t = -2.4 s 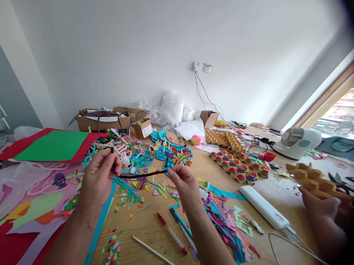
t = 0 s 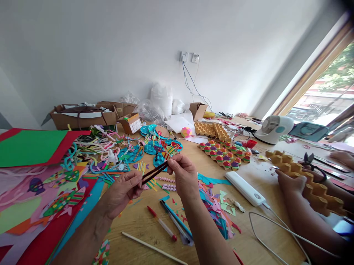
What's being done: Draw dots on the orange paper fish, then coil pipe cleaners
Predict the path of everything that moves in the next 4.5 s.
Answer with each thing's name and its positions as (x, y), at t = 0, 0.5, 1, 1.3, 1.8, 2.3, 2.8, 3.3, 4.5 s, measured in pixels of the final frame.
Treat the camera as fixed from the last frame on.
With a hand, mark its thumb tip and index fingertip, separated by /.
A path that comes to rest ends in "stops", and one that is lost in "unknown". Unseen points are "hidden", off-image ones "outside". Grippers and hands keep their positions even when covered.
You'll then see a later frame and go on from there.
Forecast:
dark brown pipe cleaner: (153, 175) (149, 174) (144, 185) (141, 200) (144, 199) (140, 180) (139, 177) (136, 167) (150, 172)
left hand: (144, 176)/(139, 184) (140, 173)/(134, 181) (135, 169)/(137, 164) (150, 187)/(152, 192) (143, 175)/(142, 181) (139, 172)/(144, 174) (140, 173)/(143, 176) (125, 165)/(125, 165) (134, 186)/(142, 183)
right hand: (168, 160)/(169, 164) (166, 162)/(168, 165) (158, 169)/(159, 172) (144, 184)/(144, 191) (139, 182)/(138, 185) (142, 178)/(140, 190) (141, 179)/(139, 190) (146, 173)/(147, 171) (162, 165)/(157, 169)

